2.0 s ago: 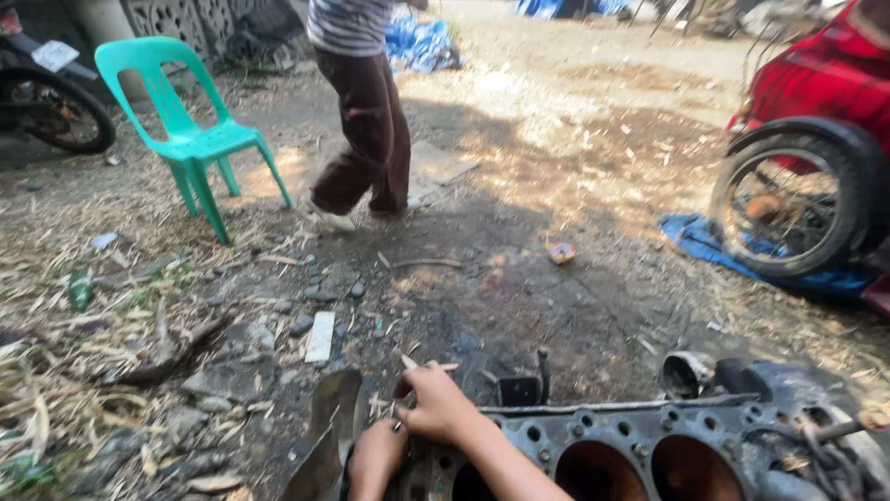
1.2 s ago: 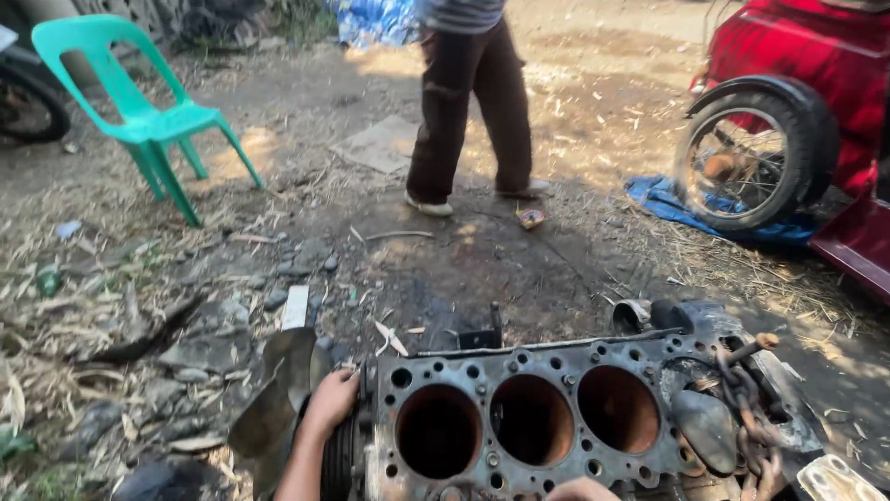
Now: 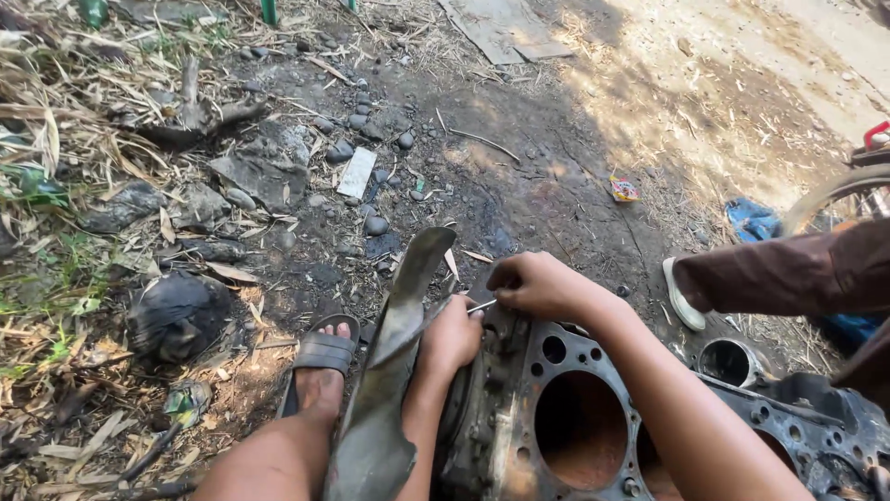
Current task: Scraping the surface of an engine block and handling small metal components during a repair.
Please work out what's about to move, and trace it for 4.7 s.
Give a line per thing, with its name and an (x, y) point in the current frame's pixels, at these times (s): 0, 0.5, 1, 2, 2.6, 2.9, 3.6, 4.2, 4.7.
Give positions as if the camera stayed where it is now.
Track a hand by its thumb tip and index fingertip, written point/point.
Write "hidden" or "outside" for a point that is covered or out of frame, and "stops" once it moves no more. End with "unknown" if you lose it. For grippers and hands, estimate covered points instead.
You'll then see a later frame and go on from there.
silver ring wrench: (481, 306) hidden hidden (645, 340) (540, 332) (519, 324) (581, 343) stops
triangular metal bracket plate: hidden hidden hidden (735, 439) outside outside outside outside outside
left hand: (477, 317)/(475, 316) (472, 322)/(481, 321) (469, 321)/(475, 304) (607, 367)/(616, 359) (514, 352)/(525, 329) (495, 352)/(503, 321) outside outside outside
right hand: (501, 299)/(496, 293) (488, 300)/(491, 294) (485, 294)/(484, 286) (775, 430)/(758, 394) outside outside outside (637, 457)/(649, 451) outside

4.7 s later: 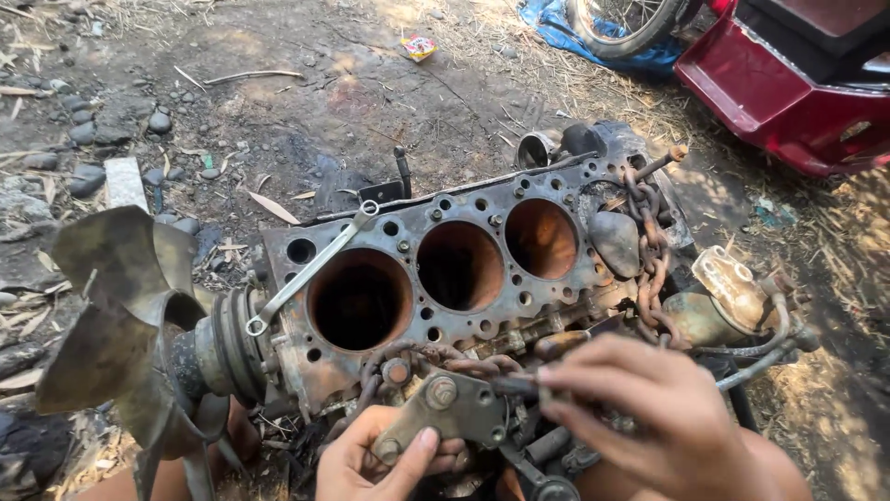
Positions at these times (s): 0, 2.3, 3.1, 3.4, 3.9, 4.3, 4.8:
triangular metal bracket plate: (445, 413) hidden (452, 424) (481, 440) (466, 422) (447, 425) (421, 428)
dark steel bolt: (520, 385) (501, 382) (493, 383) (502, 382) (486, 378) (472, 386) (454, 396)
right hand: (546, 410)/(536, 375) (539, 407)/(539, 379) (490, 401)/(502, 368) (511, 403)/(512, 383) (503, 404)/(513, 378) (546, 448)/(542, 437) (391, 233)/(392, 221)

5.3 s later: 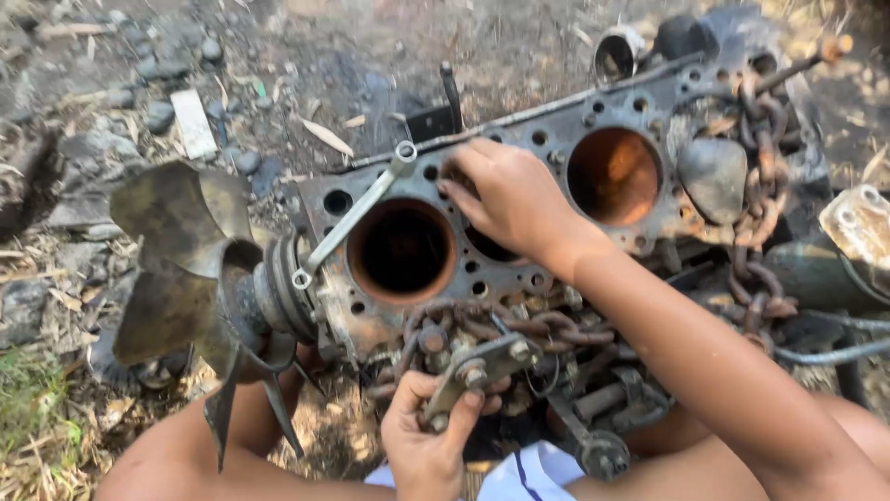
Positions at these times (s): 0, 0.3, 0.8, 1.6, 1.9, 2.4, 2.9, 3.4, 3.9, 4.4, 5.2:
triangular metal bracket plate: (476, 376) (476, 381) (475, 378) (458, 360) (460, 356) (435, 326) (447, 361) (483, 419) (484, 416) (491, 351) (525, 335)
dark steel bolt: (516, 348) (514, 356) (512, 356) (489, 338) (492, 335) (475, 294) (468, 310) (525, 358) (524, 355) hidden hidden
dark steel bolt: hidden hidden hidden (651, 122) (660, 105) (594, 287) (520, 346) (549, 353) hidden hidden hidden
left hand: (475, 398)/(454, 396) (471, 408)/(452, 406) (471, 405)/(452, 407) (449, 390)/(431, 397) (449, 390)/(431, 389) (428, 354)/(415, 352) (438, 387)/(418, 383) (463, 437)/(426, 423) (462, 430)/(441, 421) (465, 405)/(460, 359) (470, 364)/(476, 325)
right hand: (448, 188)/(455, 173) (436, 180)/(444, 168) (449, 201)/(455, 188) (648, 134)/(654, 114) (672, 96)/(674, 88) (590, 303)/(592, 270) (551, 365)/(548, 354) (542, 386)/(566, 345) (537, 398)/(533, 370) (540, 369)/(529, 317) (570, 341)/(537, 309)

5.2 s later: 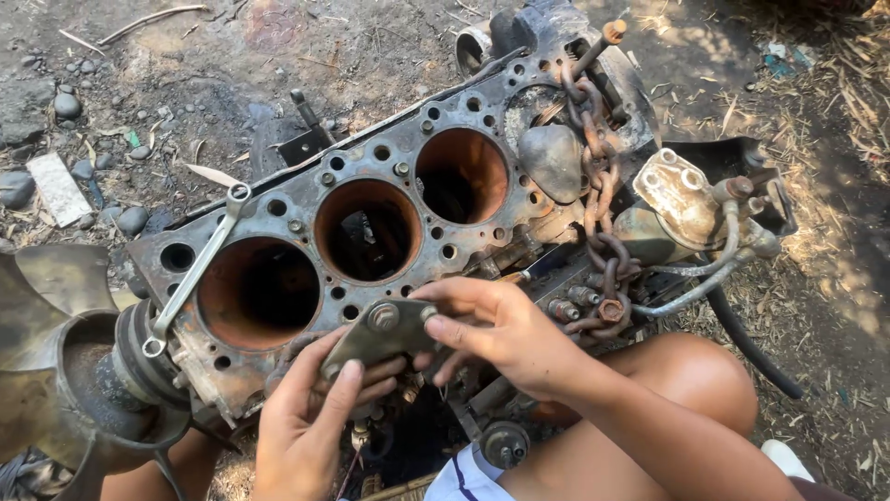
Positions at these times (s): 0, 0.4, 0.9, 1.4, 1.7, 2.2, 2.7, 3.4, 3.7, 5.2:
triangular metal bracket plate: (381, 334) (464, 195) (551, 32) (542, 57) (544, 61) (553, 71) stops
blue-bladed scraper with orange handle: (515, 268) (515, 268) (515, 268) (515, 268) (515, 268) (515, 268) (515, 268) (548, 233) (571, 200) (509, 209)
left hand: (353, 372)/(360, 330) (401, 344)/(399, 290) (405, 366)/(422, 346) (406, 371)/(423, 351) (408, 373)/(424, 353) (412, 382)/(427, 361) (253, 298)/(258, 265) (216, 256)/(194, 203) (227, 253)/(207, 201) (240, 254)/(220, 203)
right hand: (434, 330)/(406, 304) (520, 204)/(500, 169) (572, 55)/(579, 18) (549, 98)/(544, 76) (547, 96)/(545, 83) (586, 101)/(565, 64) (514, 223)/(514, 196) (530, 252)/(537, 222) (567, 178)/(568, 159) (565, 121)/(572, 178)

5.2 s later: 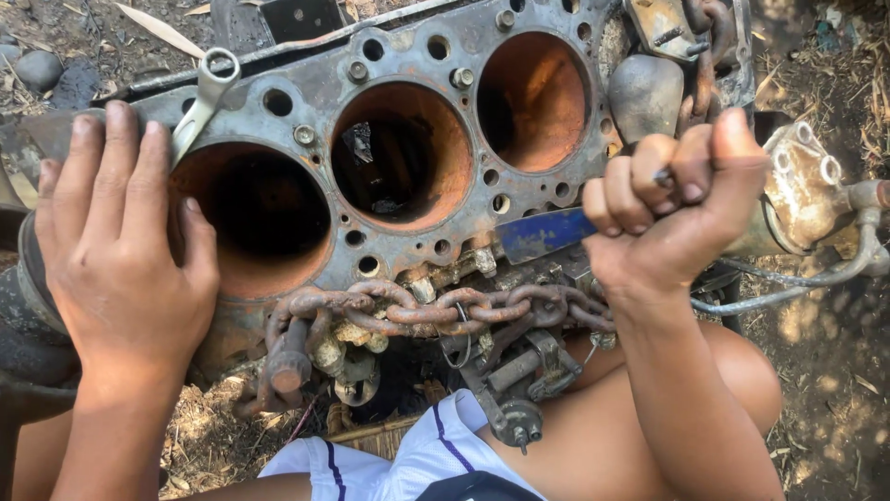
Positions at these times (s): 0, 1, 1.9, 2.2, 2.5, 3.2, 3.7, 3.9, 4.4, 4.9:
blue-bladed scraper with orange handle: (591, 223) (579, 221) (599, 216) (513, 248) (528, 244) (456, 235) (420, 242) (378, 279) (374, 273) (417, 229)
left hand: (181, 205)/(150, 125) (181, 197)/(148, 120) (179, 202)/(146, 124) (181, 203)/(146, 123) (184, 204)/(151, 130) (327, 379)/(324, 284) (371, 354)/(306, 297) (351, 342)/(313, 302) (358, 361)/(306, 295) (317, 388)/(276, 321)
right hand: (729, 125)/(699, 203) (722, 122)/(693, 197) (757, 147)/(711, 220) (623, 162)/(614, 225) (644, 163)/(627, 224) (540, 147)/(544, 197) (489, 152)/(516, 200) (416, 191)/(444, 235) (421, 187)/(431, 234) (494, 108)/(514, 172)

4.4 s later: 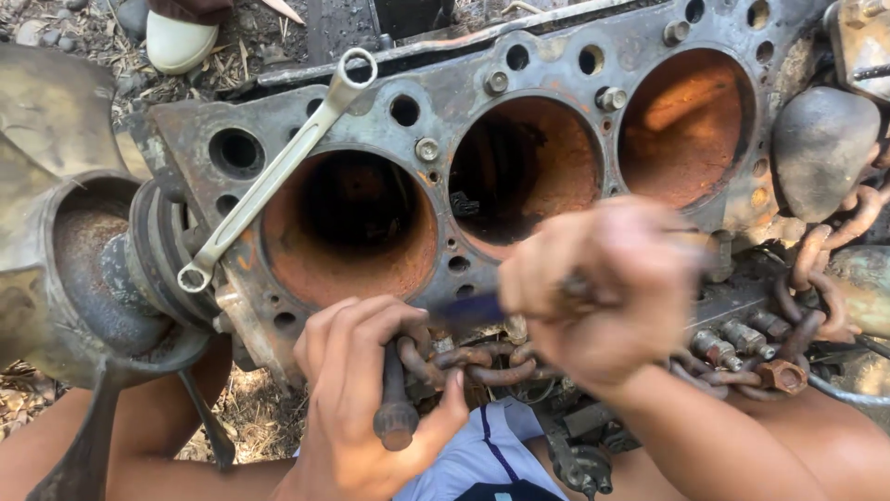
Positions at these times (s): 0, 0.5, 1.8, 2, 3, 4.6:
blue-bladed scraper with orange handle: (501, 303) (563, 269) (535, 308) (570, 295) (518, 288) (279, 228)
left hand: (457, 387)/(418, 311) (404, 401)/(374, 326) (408, 400)/(379, 331) (411, 399)/(381, 329) (408, 393)/(385, 316) (420, 424)/(427, 395)
right hand: (605, 230)/(602, 287) (779, 162)/(756, 239) (653, 182)/(672, 267) (718, 170)/(734, 271) (632, 136)/(667, 239) (236, 277)/(292, 350)

